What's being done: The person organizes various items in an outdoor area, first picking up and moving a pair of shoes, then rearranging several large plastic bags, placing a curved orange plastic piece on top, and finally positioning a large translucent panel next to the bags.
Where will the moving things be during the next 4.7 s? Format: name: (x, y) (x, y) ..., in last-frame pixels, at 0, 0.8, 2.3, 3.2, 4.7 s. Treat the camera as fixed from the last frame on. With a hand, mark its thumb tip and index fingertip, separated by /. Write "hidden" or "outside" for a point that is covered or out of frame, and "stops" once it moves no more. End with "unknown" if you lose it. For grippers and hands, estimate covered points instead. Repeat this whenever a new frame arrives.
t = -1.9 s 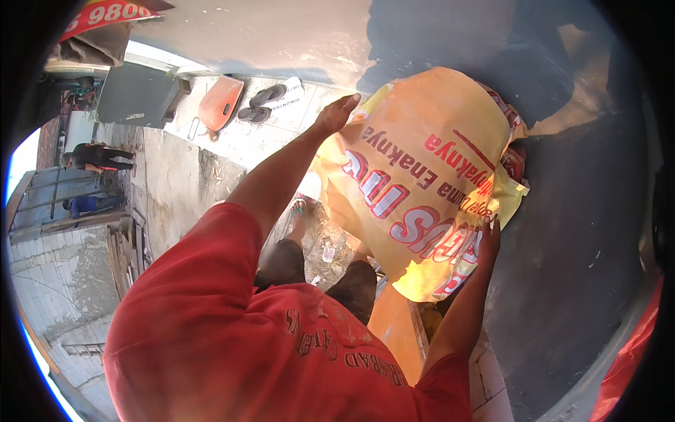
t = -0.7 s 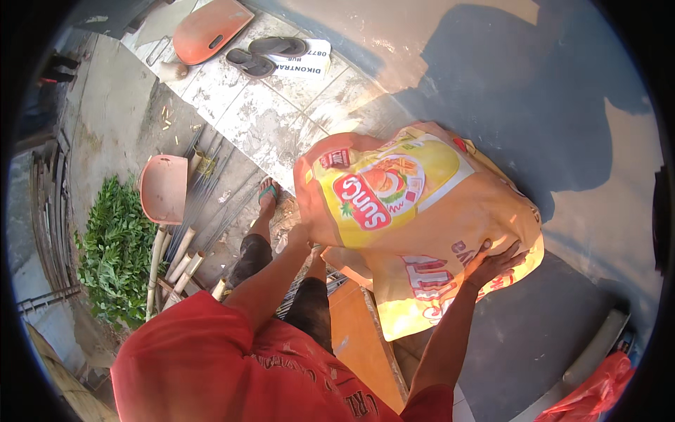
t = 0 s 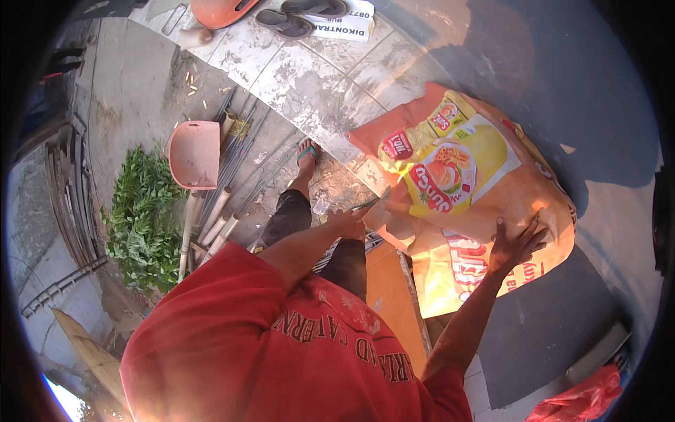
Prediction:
yellow printed plastic banner: (480, 232) (472, 218) (482, 234) (468, 257) (479, 262)
left hand: (367, 234)/(362, 215) (270, 241)/(271, 234) (581, 219)/(584, 201) (507, 231)/(535, 196) (517, 224)/(542, 217)
right hand: (498, 216)/(538, 218) (423, 258)/(417, 250) (307, 262)/(308, 259) (294, 286)/(296, 283) (370, 278)/(368, 275)

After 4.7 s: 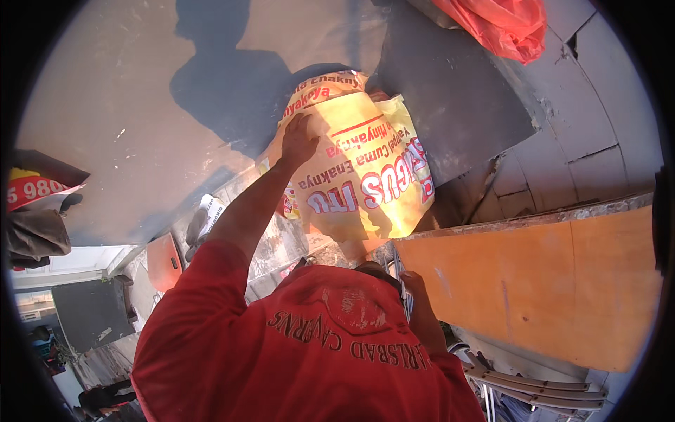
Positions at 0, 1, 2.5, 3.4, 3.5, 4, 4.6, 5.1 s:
yellow printed plastic banner: (359, 169) (383, 200) (301, 132) (330, 157) (331, 155) (363, 128) (343, 138) (359, 141)
left hand: (317, 137)/(309, 115) (350, 278)/(352, 263) (219, 122)/(232, 104) (233, 151)/(235, 149) (236, 149)/(236, 148) (254, 118)/(256, 122) (248, 108)/(249, 108) (278, 149)/(276, 153)
right hand: (398, 273)/(401, 274) (433, 225)/(415, 221) (363, 47)/(377, 37) (388, 205)/(398, 199) (394, 200)/(403, 197) (447, 137)/(451, 142) (430, 158)/(435, 159) (451, 139)/(455, 142)

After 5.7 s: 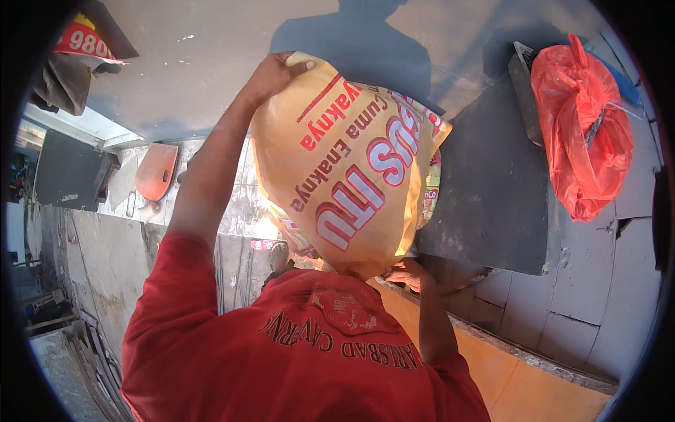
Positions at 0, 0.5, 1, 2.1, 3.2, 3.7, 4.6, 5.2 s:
yellow printed plastic banner: (343, 169) (349, 125) (366, 158) (383, 195) (374, 185) (378, 181) (358, 166) (354, 215)
left hand: (314, 64)/(310, 68) (288, 37)/(293, 42) (287, 42)/(288, 45) (386, 102)/(372, 83) (336, 133)/(329, 139) (375, 136)/(365, 112) (324, 151)/(310, 136) (175, 195)/(179, 198)
right hand: (392, 267)/(389, 266) (419, 183)/(403, 180) (437, 194)/(431, 186) (426, 244)/(444, 249) (461, 132)/(468, 131) (417, 139)/(418, 135) (376, 125)/(397, 108) (391, 129)/(421, 120)

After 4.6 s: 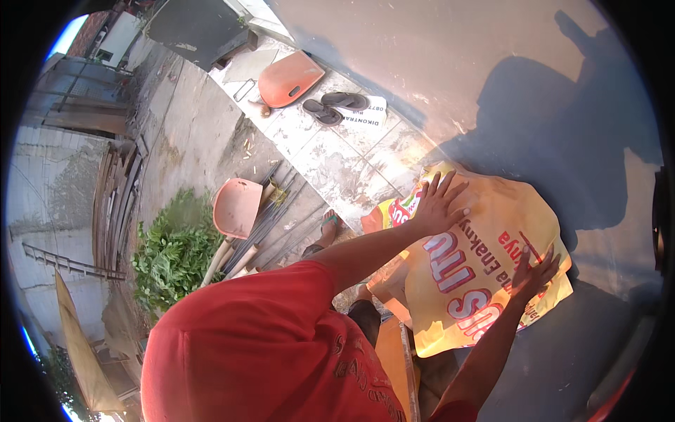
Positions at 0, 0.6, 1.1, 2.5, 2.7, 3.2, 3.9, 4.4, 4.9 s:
yellow printed plastic banner: (480, 264) (443, 296) stops
curved orange plastic chair back: (289, 79) (289, 79) (288, 91) (518, 342) (539, 309) (525, 294) (521, 291) (506, 292) (506, 292)
left hand: (468, 225)/(468, 195) (293, 115)/(295, 119) (289, 101)/(292, 102) (416, 329)/(443, 321) (470, 297)/(470, 265) (485, 233)/(481, 215) (390, 299)/(395, 286) (260, 272)/(267, 271) (299, 224)/(310, 216)
right hand: (528, 248)/(554, 248) (534, 263)/(559, 279) (532, 222)/(563, 238) (509, 373)/(514, 356) (534, 333)/(538, 333) (485, 287)/(532, 293) (514, 256)/(548, 260) (381, 292)/(405, 288) (281, 365)/(284, 359)

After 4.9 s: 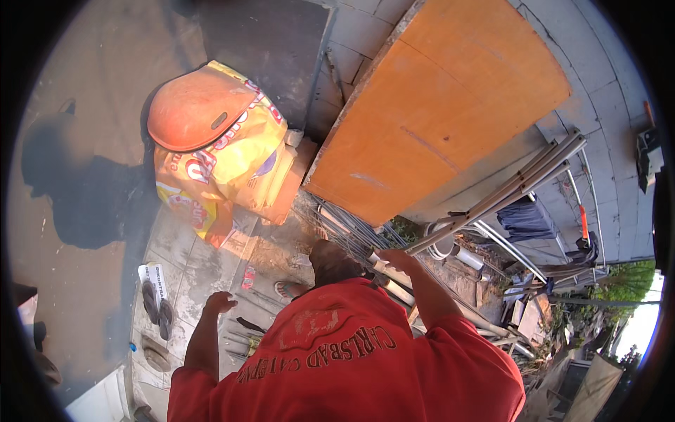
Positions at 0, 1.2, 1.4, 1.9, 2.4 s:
large orange wooden board: (438, 111) (460, 88) (466, 102) (463, 127) (412, 97)
left hand: (237, 299)/(231, 293) (469, 25)/(467, 12) (475, 10)/outside (389, 21)/(374, 19) outside
right hand: (375, 251)/(377, 254) (529, 123)/(518, 127) (530, 133)/(520, 135) (541, 192)/(531, 183) (570, 152)/(557, 137)

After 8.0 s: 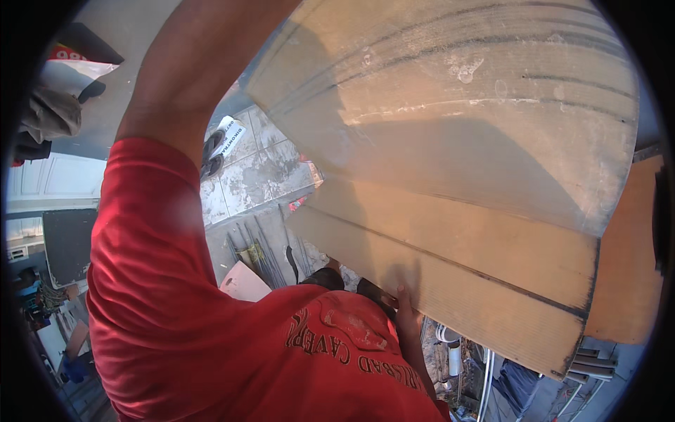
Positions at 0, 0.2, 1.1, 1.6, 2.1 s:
large translucent panel: (454, 179) (455, 161) hidden hidden (309, 113)
right hand: (400, 288)/(403, 279) (415, 285)/(418, 275) (330, 202)/(356, 175) (291, 202)/(324, 164) (366, 180)/(382, 178)

